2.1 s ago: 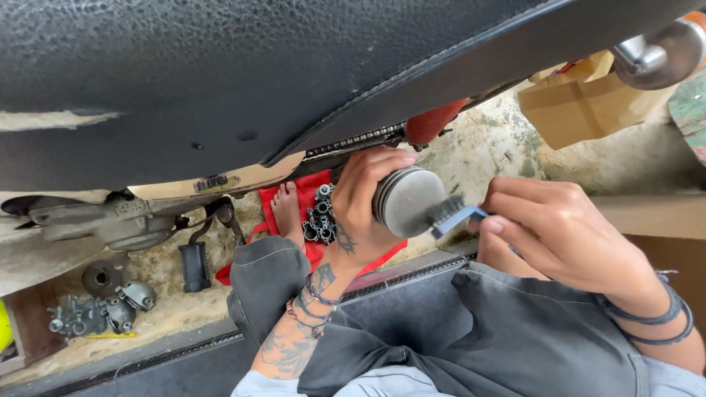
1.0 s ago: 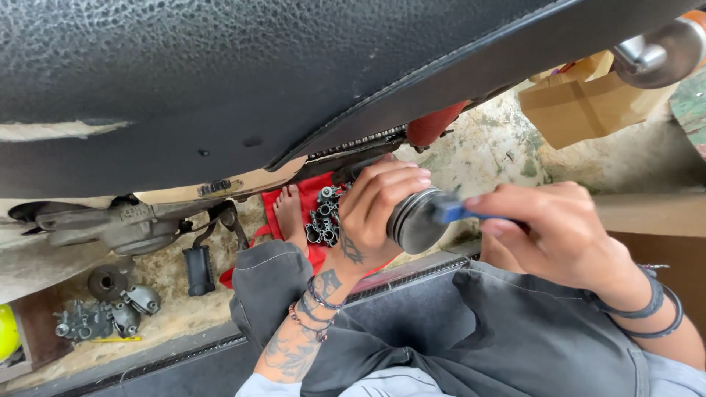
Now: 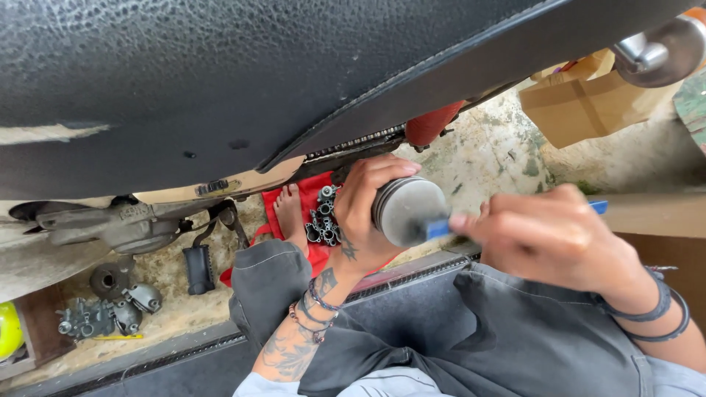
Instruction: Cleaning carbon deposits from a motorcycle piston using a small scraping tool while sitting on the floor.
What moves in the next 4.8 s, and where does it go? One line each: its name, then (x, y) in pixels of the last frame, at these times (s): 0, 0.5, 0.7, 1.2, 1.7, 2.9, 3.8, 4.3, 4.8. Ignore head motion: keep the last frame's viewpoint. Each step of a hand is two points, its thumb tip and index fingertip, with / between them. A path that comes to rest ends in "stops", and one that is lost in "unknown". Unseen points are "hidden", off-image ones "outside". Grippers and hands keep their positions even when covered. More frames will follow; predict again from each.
silver motorcycle piston: (409, 211) (406, 206) (419, 215) (416, 210) (412, 207) (426, 215) (418, 205) (416, 199) (403, 190)
small blue wire brush: (513, 218) (492, 231) (513, 213) (495, 236) (507, 218) (514, 201) (501, 226) (478, 236) (463, 253)
left hand: (435, 205)/(410, 173) (433, 213)/(408, 169) (440, 201)/(423, 177) (439, 204)/(419, 173) (437, 199)/(413, 171) (430, 197)/(434, 177) (426, 192)/(419, 167) (426, 190)/(416, 162) (408, 178)/(397, 155)
right hand: (486, 211)/(460, 224) (461, 234)/(445, 241) (488, 206)/(482, 217) (460, 242)/(440, 235) (481, 211)/(454, 221) (459, 232)/(447, 236) (475, 229)/(482, 225) (457, 231)/(471, 225) (447, 248)/(467, 245)

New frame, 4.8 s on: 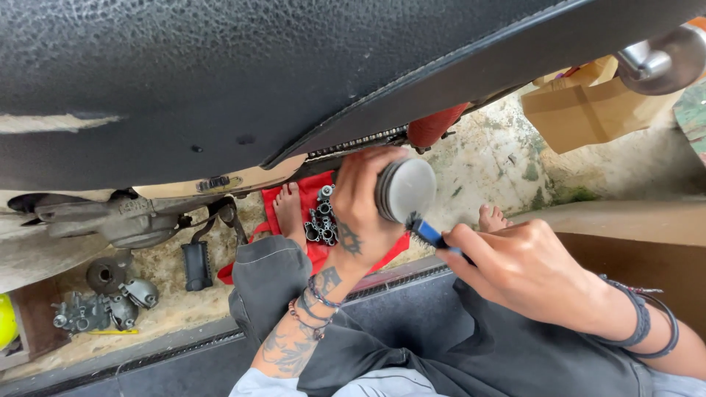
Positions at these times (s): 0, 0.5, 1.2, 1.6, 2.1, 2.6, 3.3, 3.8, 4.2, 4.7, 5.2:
silver motorcycle piston: (405, 191) (414, 208) (412, 213) (425, 218) (432, 218) (428, 213) (419, 212) (419, 207) (425, 210) (417, 211) (411, 203)
small blue wire brush: (463, 255) (511, 196) (533, 184) (538, 185) (513, 204) (512, 216) (508, 202) (493, 230) (498, 231) (507, 211) (479, 241)
left hand: (410, 179)/(400, 156) (436, 198)/(418, 168) (438, 210)/(416, 176) (449, 221)/(432, 180) (446, 208)/(442, 182) (451, 204)/(432, 177) (443, 195)/(428, 173) (443, 188)/(432, 170) (442, 200)/(431, 173) (443, 207)/(424, 172) (431, 199)/(410, 168)
right hand: (447, 250)/(467, 247) (445, 248)/(470, 226) (449, 233)/(489, 234) (453, 223)/(482, 247) (436, 259)/(459, 239) (452, 227)/(483, 220) (473, 202)/(486, 193) (450, 230)/(457, 226) (451, 236)/(474, 235) (490, 211)/(495, 189) (461, 240)/(457, 246)

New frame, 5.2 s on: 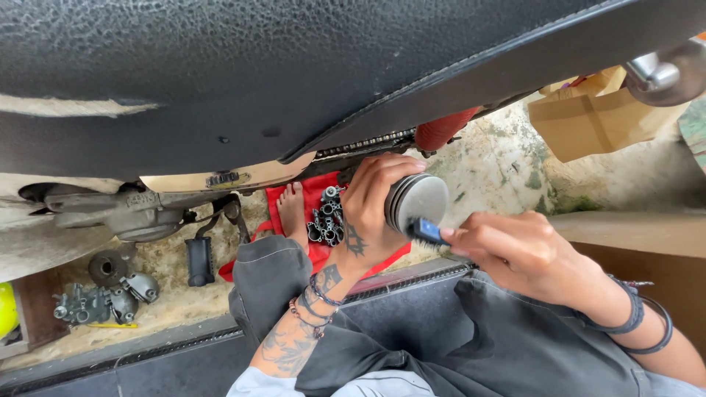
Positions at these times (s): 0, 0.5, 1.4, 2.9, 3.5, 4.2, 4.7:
silver motorcycle piston: (417, 204) (422, 202) (418, 204) (418, 199) (420, 201) (427, 204) (432, 207)
small blue wire brush: (483, 244) (496, 238) (494, 234) (498, 226) (500, 219) (505, 221) (508, 215)
left hand: (437, 201)/(417, 169) (442, 198)/(426, 164) (444, 198)/(419, 166) (450, 194)/(424, 162) (449, 204)/(425, 164) (452, 204)/(430, 169) (448, 201)/(439, 174)
right hand: (465, 242)/(461, 247) (453, 241)/(451, 241) (460, 228)/(453, 228) (466, 220)/(454, 226) (467, 214)/(478, 230) (470, 209)/(474, 218) (501, 202)/(484, 214)

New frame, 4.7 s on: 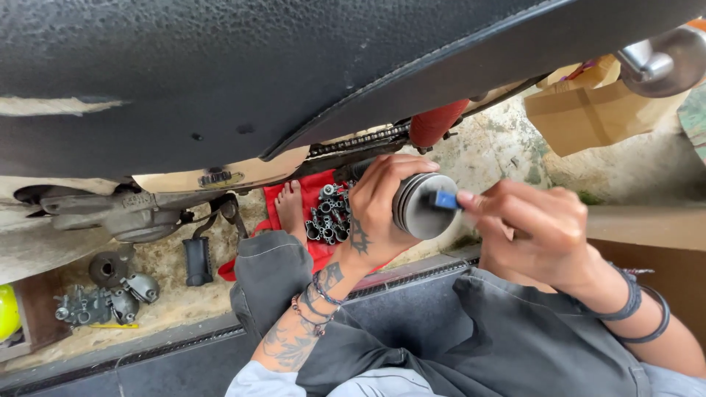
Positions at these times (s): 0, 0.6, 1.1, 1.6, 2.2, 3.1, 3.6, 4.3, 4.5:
small blue wire brush: (502, 212) (503, 221) (491, 225) (502, 210) (492, 227) (488, 225) (489, 232) (490, 233) (507, 220)
left hand: (441, 199)/(431, 171) (448, 197)/(427, 168) (434, 183)/(421, 160) (440, 188)/(431, 167) (439, 183)/(434, 166) (437, 190)/(424, 160) (444, 189)/(439, 167) (457, 200)/(445, 173) (446, 201)/(438, 172)
right hand: (495, 199)/(478, 211) (463, 211)/(463, 218) (464, 217)/(451, 225) (476, 197)/(471, 207) (466, 208)/(457, 214) (466, 208)/(452, 211) (463, 214)/(448, 217) (461, 222)/(449, 230) (477, 197)/(487, 218)

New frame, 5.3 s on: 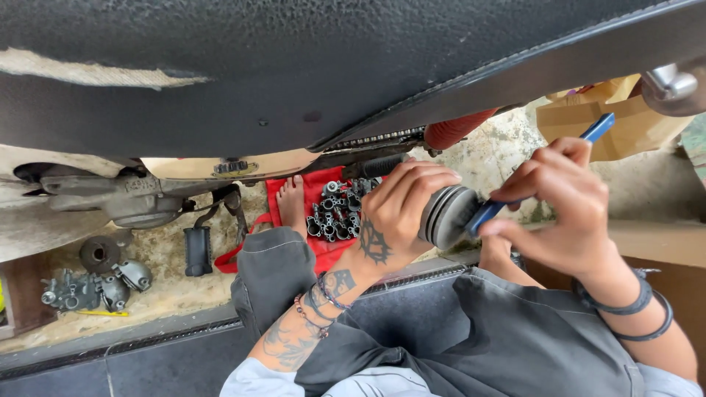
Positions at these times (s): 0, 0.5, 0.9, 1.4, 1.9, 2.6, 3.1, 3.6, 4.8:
silver motorcycle piston: (448, 217) (451, 223) (457, 228) (452, 223) (441, 214) (435, 212) (438, 211) (438, 207) (432, 190)
small blue wire brush: (533, 180) (562, 164) (572, 161) (554, 168) (549, 188) (535, 226) (523, 229) (513, 223) (547, 240)
left hand: (456, 205)/(456, 177) (458, 202)/(464, 186) (461, 205)/(471, 192) (467, 213)/(463, 186) (463, 212)/(447, 175) (455, 209)/(442, 171) (460, 206)/(447, 173) (450, 195)/(443, 172) (454, 220)/(435, 161)
right hand: (479, 236)/(498, 204) (482, 226)/(515, 192) (491, 221)/(530, 192) (492, 221)/(529, 198) (525, 187)/(539, 186) (513, 223)/(515, 215) (494, 222)/(494, 216) (486, 209)/(476, 210) (507, 228)/(494, 227)

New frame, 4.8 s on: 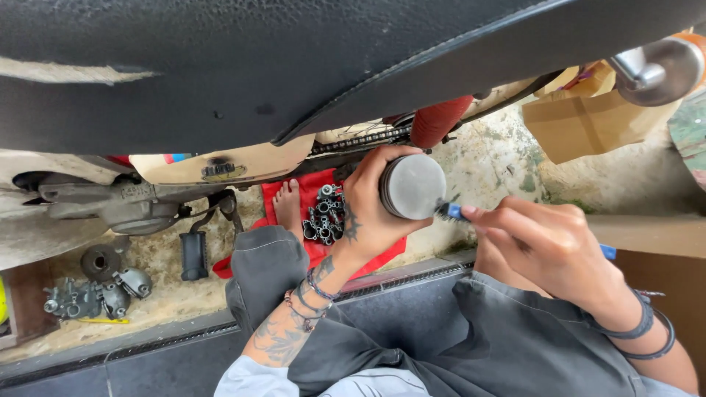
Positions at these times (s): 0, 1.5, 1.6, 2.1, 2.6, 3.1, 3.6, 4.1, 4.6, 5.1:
silver motorcycle piston: (413, 186) (409, 217) (412, 222) (471, 242) (448, 219) (455, 216) (457, 204) (460, 190) (467, 196) (451, 209)
small blue wire brush: (525, 232) (666, 325) (622, 311) (531, 282) (480, 247) (481, 256) (479, 254) (466, 268) (463, 273) (450, 279)
left hand: (436, 215)/(413, 157) (395, 207)/(439, 189) (410, 225)/(439, 194) (485, 222)/(498, 211) (445, 198)/(464, 190) (459, 194)/(471, 189) (459, 179)/(474, 180) (457, 159)/(475, 170) (463, 162)/(485, 178) (453, 187)/(476, 186)
right hand: (487, 221)/(474, 220) (647, 333)/(692, 320) (592, 308)/(630, 294) (532, 274)/(534, 257) (488, 241)/(480, 240) (489, 245)/(482, 247) (481, 236)/(479, 240) (466, 240)/(466, 244) (471, 242)/(468, 245) (462, 249)/(459, 253)

